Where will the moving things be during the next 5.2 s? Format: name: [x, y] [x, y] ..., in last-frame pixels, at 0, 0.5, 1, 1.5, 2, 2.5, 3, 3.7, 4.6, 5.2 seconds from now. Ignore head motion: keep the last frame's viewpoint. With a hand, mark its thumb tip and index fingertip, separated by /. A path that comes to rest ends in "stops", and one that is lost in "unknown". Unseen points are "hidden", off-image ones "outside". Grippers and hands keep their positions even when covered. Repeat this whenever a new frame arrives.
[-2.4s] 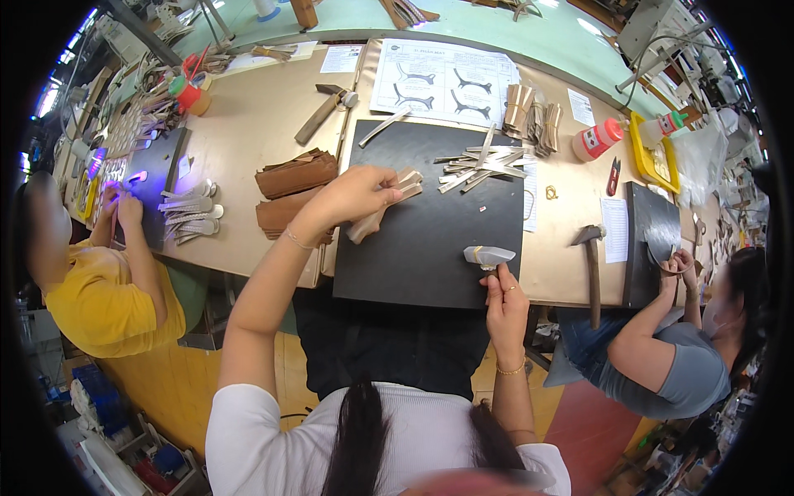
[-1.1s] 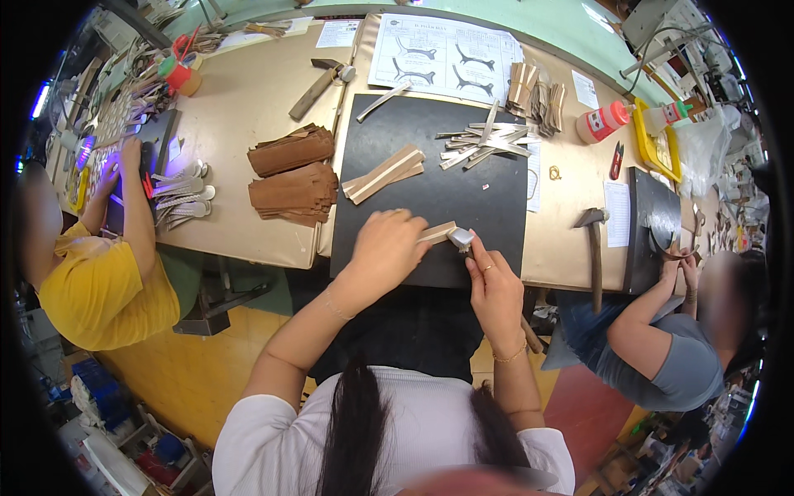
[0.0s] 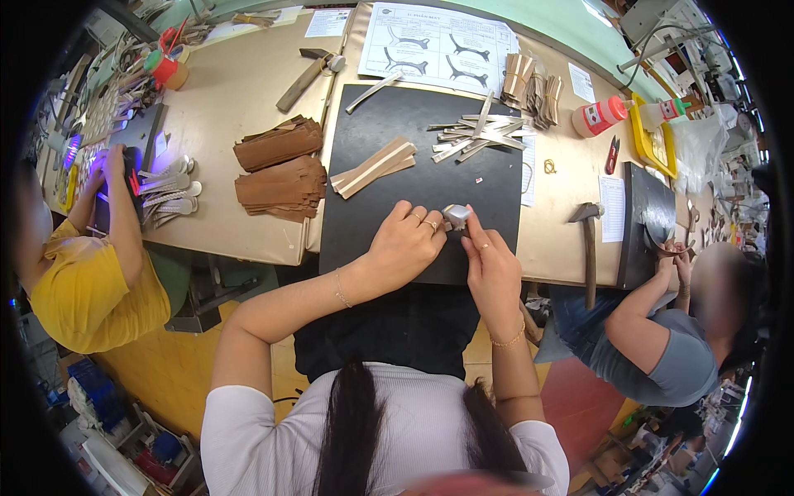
hammer with shiny taped head: [457, 218] [459, 219] [455, 220] [455, 221] [437, 228] [432, 235] [427, 239] [452, 215] [428, 225] [423, 229]
tan leather strip with cream stripe: hidden [442, 227] [438, 228] [434, 229] [422, 234] [414, 239] [411, 239] [433, 218] [442, 214] [441, 214]
left hand: [433, 236]/[440, 224] [427, 236]/[433, 229] [421, 239]/[428, 231] [416, 241]/[425, 232] [407, 245]/[416, 235] [399, 249]/[408, 238] [392, 253]/[401, 240] [416, 230]/[419, 220] [400, 241]/[407, 232] [394, 254]/[403, 236]
right hand: [466, 241]/[467, 204] [468, 240]/[470, 204] [464, 245]/[465, 208] [459, 246]/[459, 210] [452, 249]/[449, 214] [446, 254]/[437, 220] [442, 259]/[431, 223] [463, 235]/[460, 199] [443, 246]/[436, 210] [438, 249]/[430, 214]

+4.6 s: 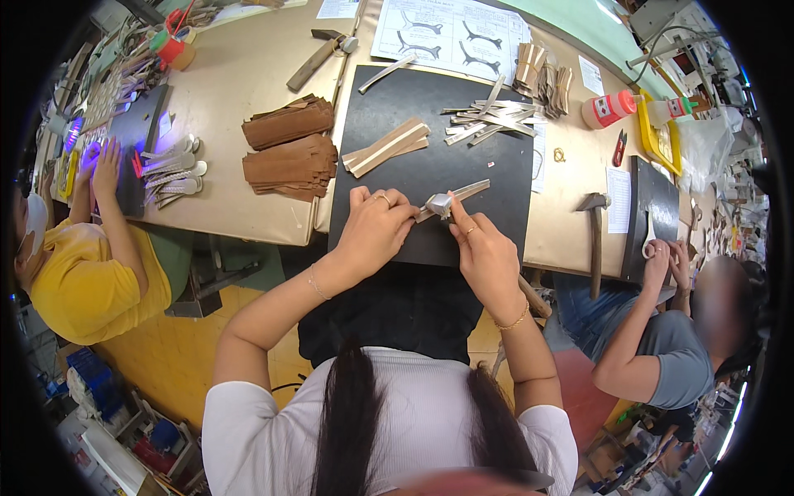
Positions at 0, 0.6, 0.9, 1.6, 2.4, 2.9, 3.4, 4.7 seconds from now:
hammer with shiny taped head: [439, 207] [434, 211] [440, 203] [429, 211] [491, 216] [492, 220] [487, 219] [492, 197]
tan leather strip with cream stripe: [453, 197] [452, 197] [454, 197] [454, 198] [454, 204] [464, 210] [467, 210] [470, 204]
left hand: [410, 224]/[417, 214] [403, 236]/[413, 218] [398, 237]/[411, 217] [395, 237]/[404, 225] [444, 213]/[450, 193] [452, 209]/[449, 207] [455, 218]/[462, 208] [452, 212]/[458, 208]
right hand: [453, 229]/[448, 193] [449, 232]/[441, 196] [447, 228]/[444, 191] [448, 233]/[439, 197] [494, 239]/[503, 208] [494, 242]/[502, 209] [490, 242]/[497, 209] [493, 223]/[501, 188]

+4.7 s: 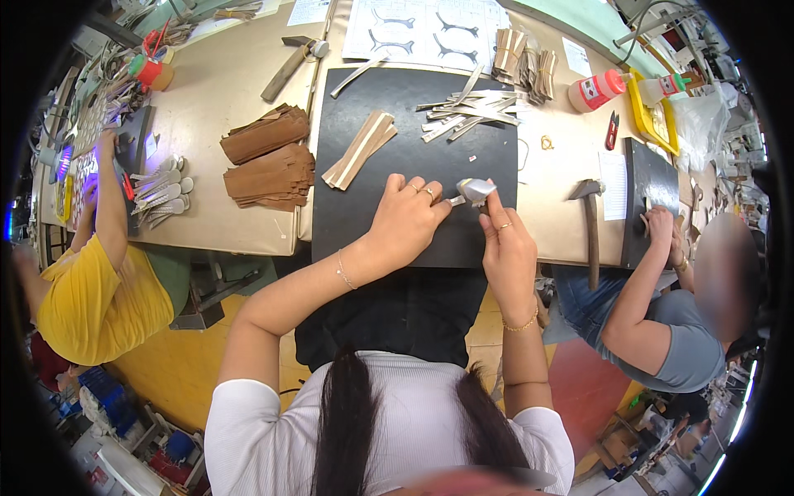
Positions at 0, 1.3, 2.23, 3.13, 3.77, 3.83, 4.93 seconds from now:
hammer with shiny taped head: [476, 192] [459, 200] [438, 211] [418, 230] [412, 227] [412, 225] [399, 232]
tan leather strip with cream stripe: [454, 201] [437, 208] [420, 218] [432, 219] [429, 215] [431, 213] [424, 216]
left hand: [437, 211]/[444, 206] [415, 224]/[428, 214] [406, 231]/[413, 224] [394, 245]/[398, 238] [388, 245]/[392, 238] [389, 245]/[391, 238] [380, 255]/[383, 240]
right hand: [480, 220]/[485, 182] [462, 228]/[462, 190] [447, 237]/[442, 199] [436, 250]/[427, 213] [429, 249]/[417, 211] [426, 250]/[415, 212] [419, 254]/[403, 215]

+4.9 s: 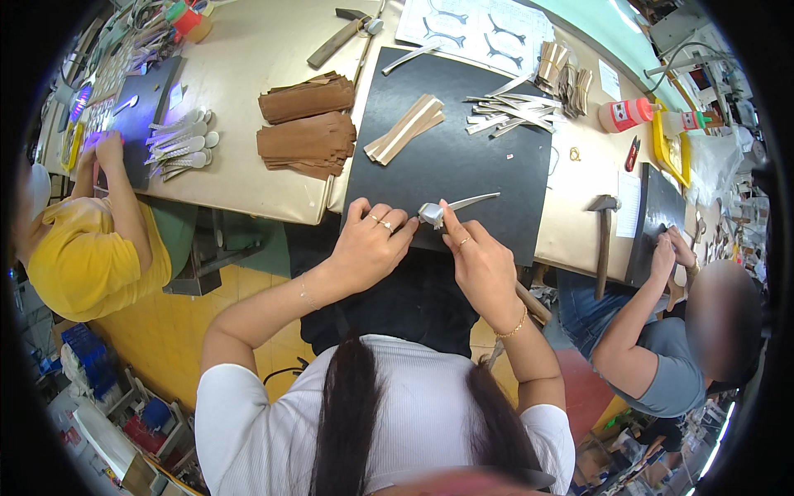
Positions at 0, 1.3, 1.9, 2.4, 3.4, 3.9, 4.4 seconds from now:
hammer with shiny taped head: [433, 216] [514, 216] [506, 213] stops
tan leather strip with cream stripe: [459, 203] [515, 84] hidden hidden hidden hidden hidden
narrow folded silvery strip: hidden hidden hidden hidden [551, 85] [511, 89] hidden
left hand: [406, 237]/[412, 223] [495, 85]/[514, 74] [546, 91]/[538, 87] [521, 90]/[513, 82] [576, 75]/[570, 70] [488, 113]/[489, 103] [520, 101]/[518, 90]
right hand: [447, 241]/[441, 199] [512, 237]/[520, 216] [505, 234]/[517, 211] stops

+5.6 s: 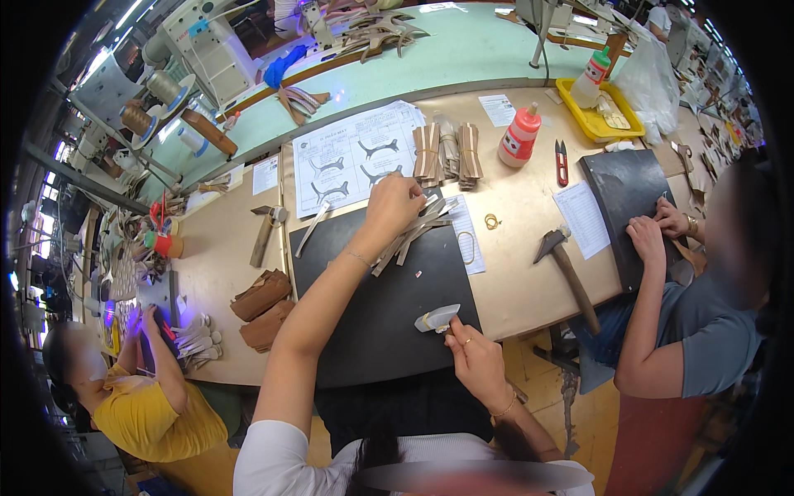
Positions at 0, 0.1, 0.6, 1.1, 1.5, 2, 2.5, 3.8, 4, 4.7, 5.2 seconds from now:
narrow folded silvery strip: [427, 201] [425, 202] [393, 187] hidden hidden hidden hidden hidden hidden hidden hidden
left hand: [422, 201]/[416, 196] [422, 194]/[417, 191] [372, 188]/[373, 180] [290, 349]/[362, 342] outside outside outside [450, 211]/[449, 210] [413, 195]/[416, 197] [341, 282]/[329, 267] [347, 276]/[337, 280]

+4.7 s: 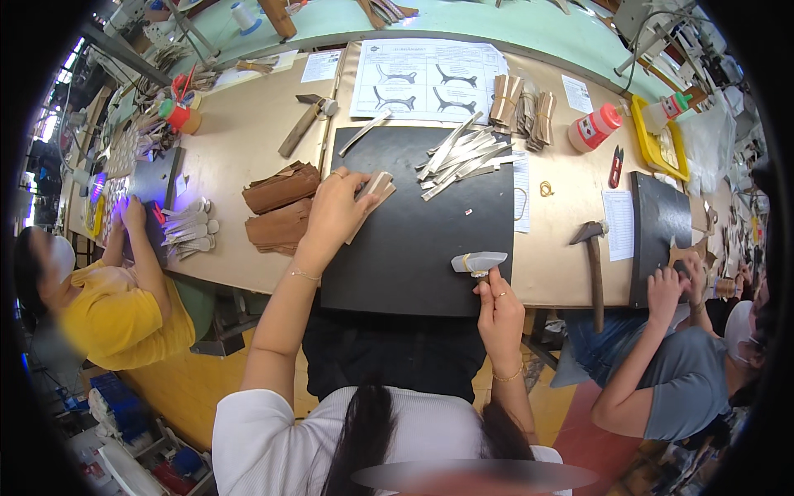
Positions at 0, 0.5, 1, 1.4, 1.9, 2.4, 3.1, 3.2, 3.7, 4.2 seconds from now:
hammer with shiny taped head: [479, 263] [481, 261] [487, 257] [484, 254] [439, 284] [465, 243] [475, 273] [479, 276] [479, 275] [504, 268]
tan leather strip with cream stripe: hidden [386, 190] [392, 259] [411, 266] [399, 273] [392, 252] stops
narrow folded silvery strip: [363, 131] [363, 131] [363, 131] [368, 128] [350, 143] [379, 255] [408, 276] [411, 275] [383, 282] [440, 283]
left hand: [375, 196]/[366, 178] [386, 191]/[373, 193] [410, 249]/[405, 239] [373, 148]/[361, 137] [366, 154]/[356, 135] [404, 257]/[391, 250] [405, 285]/[406, 270] [417, 282]/[420, 264] [409, 261]/[410, 245] [431, 270]/[432, 264]
right hand: [484, 283]/[490, 260] [484, 282]/[490, 261] [489, 277]/[496, 252] [487, 274]/[495, 250] [447, 305]/[447, 282] [473, 264]/[475, 239] [480, 293]/[486, 272] [483, 295]/[489, 275] [483, 296]/[489, 274] [503, 291]/[511, 271]

